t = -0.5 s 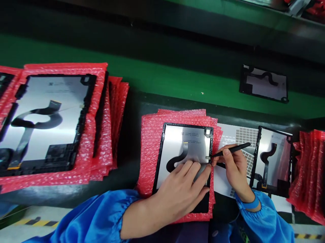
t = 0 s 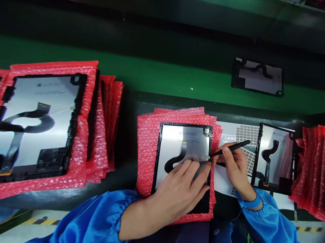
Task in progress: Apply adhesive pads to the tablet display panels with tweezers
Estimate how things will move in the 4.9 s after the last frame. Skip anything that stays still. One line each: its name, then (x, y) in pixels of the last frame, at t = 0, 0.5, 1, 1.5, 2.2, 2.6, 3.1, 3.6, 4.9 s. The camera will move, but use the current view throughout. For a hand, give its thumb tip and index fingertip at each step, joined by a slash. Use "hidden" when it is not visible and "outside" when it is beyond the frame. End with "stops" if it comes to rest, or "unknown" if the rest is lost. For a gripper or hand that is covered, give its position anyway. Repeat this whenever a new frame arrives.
black tweezers: (231, 148) (267, 155) (263, 179) (260, 177) (179, 137) (181, 136) (179, 135) (192, 138) hidden
left hand: (207, 184)/(210, 163) (209, 183)/(207, 156) (210, 181)/(209, 156) (210, 181)/(208, 155) (193, 194)/(189, 157) (189, 187)/(188, 160) (187, 188)/(189, 162) (188, 203)/(188, 162) unknown
right hand: (224, 148)/(221, 151) (257, 156)/(250, 155) (251, 176)/(249, 174) (253, 175)/(250, 174) (162, 136)/(173, 140) (166, 136)/(173, 141) (165, 137)/(171, 141) (177, 135)/(183, 139) unknown

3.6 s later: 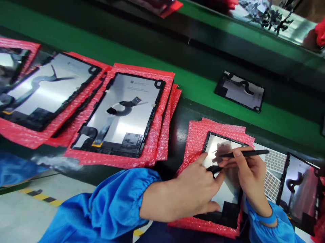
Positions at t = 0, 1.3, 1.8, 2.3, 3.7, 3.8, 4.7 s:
black tweezers: (244, 153) hidden hidden (269, 166) (286, 152) (285, 151) (266, 166)
tablet display panel with flex cable: (222, 177) hidden (125, 105) (116, 103) stops
tablet display panel with flex cable: (240, 91) (240, 91) (240, 91) (223, 77) (219, 174) stops
red bubble wrap sleeve: (214, 177) hidden (131, 110) (118, 108) stops

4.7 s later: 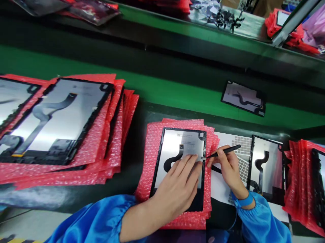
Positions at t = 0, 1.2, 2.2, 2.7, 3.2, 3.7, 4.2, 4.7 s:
black tweezers: (224, 151) (250, 159) (253, 189) (256, 182) (180, 141) (180, 140) (183, 139) (210, 149)
tablet display panel with flex cable: (180, 167) (180, 167) (180, 167) (180, 167) (180, 167) (180, 167) (180, 167) (175, 174)
red bubble wrap sleeve: (175, 171) (175, 171) (175, 171) (175, 171) (175, 171) (175, 171) (175, 171) (165, 184)
left hand: (194, 180)/(201, 164) (196, 175)/(202, 158) (197, 175)/(202, 157) (194, 209)/(198, 182) (182, 194)/(187, 169) (178, 196)/(183, 174) (180, 211)/(187, 167) (147, 166)/(147, 143)
right hand: (219, 150)/(217, 155) (243, 158)/(239, 158) (244, 187)/(242, 185) (251, 178)/(245, 182) (167, 139)/(175, 143) (168, 139)/(173, 143) (173, 138)/(177, 141) (202, 147)/(201, 148)

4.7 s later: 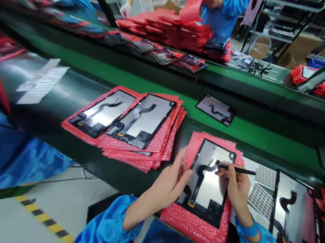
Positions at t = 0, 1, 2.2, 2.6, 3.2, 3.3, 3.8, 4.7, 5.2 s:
black tweezers: (237, 169) (258, 170) (260, 170) (271, 173) (276, 174) (277, 172) (270, 168) (250, 177) (247, 178)
tablet display panel with flex cable: (207, 182) (183, 147) hidden (143, 118) stops
tablet display panel with flex cable: (216, 110) (216, 110) (196, 101) (197, 93) (197, 185) (200, 181) (200, 180) (209, 181) (209, 181)
red bubble wrap sleeve: (203, 187) (184, 156) hidden (142, 122) stops
left hand: (188, 168)/(189, 149) (170, 129)/(167, 106) (194, 95)/(192, 93) (195, 82)/(192, 83) (219, 144)/(212, 136) (217, 149)/(211, 141) (208, 149)/(203, 137) (223, 197)/(226, 184) (222, 197)/(225, 184)
right hand: (231, 165)/(227, 166) (257, 169)/(250, 165) (259, 168)/(250, 167) (274, 170)/(263, 167) (276, 172)/(269, 171) (274, 170)/(268, 169) (268, 165)/(264, 166) (247, 174)/(243, 178) (243, 175)/(239, 179)

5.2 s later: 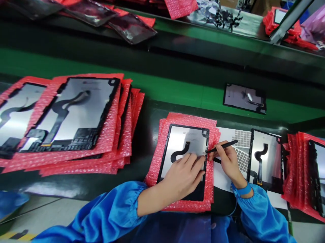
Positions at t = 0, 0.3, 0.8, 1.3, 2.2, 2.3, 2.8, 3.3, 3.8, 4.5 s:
black tweezers: (222, 146) (222, 146) (247, 149) (252, 183) (254, 181) (254, 180) (232, 156) (186, 136) (186, 137) (216, 147)
left hand: (202, 170)/(204, 157) (201, 170)/(204, 157) (201, 170)/(205, 154) (201, 169)/(204, 153) (201, 170)/(204, 153) (201, 171)/(204, 153) (192, 186)/(197, 158) (186, 179)/(188, 161) (186, 184)/(187, 162) (167, 150)/(164, 149)
right hand: (218, 145)/(216, 149) (217, 145)/(216, 149) (240, 147)/(236, 148) (246, 181)/(244, 179) (245, 178)/(244, 177) (247, 177)/(245, 177) (227, 153)/(226, 157) (175, 135)/(179, 140) (174, 136)/(178, 140) (208, 144)/(208, 146)

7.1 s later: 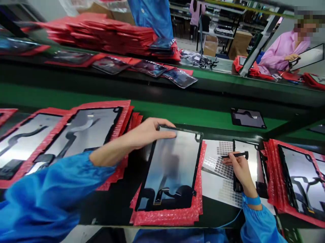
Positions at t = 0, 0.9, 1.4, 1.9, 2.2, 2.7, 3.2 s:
black tweezers: (235, 155) (230, 151) (208, 151) (207, 150) (216, 151) (238, 186) (236, 185)
left hand: (177, 135)/(175, 131) (184, 162)/(185, 158) (193, 178)/(195, 165) (194, 178)/(195, 161) stops
right hand: (230, 152)/(229, 155) (225, 149)/(225, 152) (204, 150)/(204, 155) (202, 150)/(202, 154) (212, 149)/(211, 153) (231, 185)/(230, 187) (229, 184)/(229, 187)

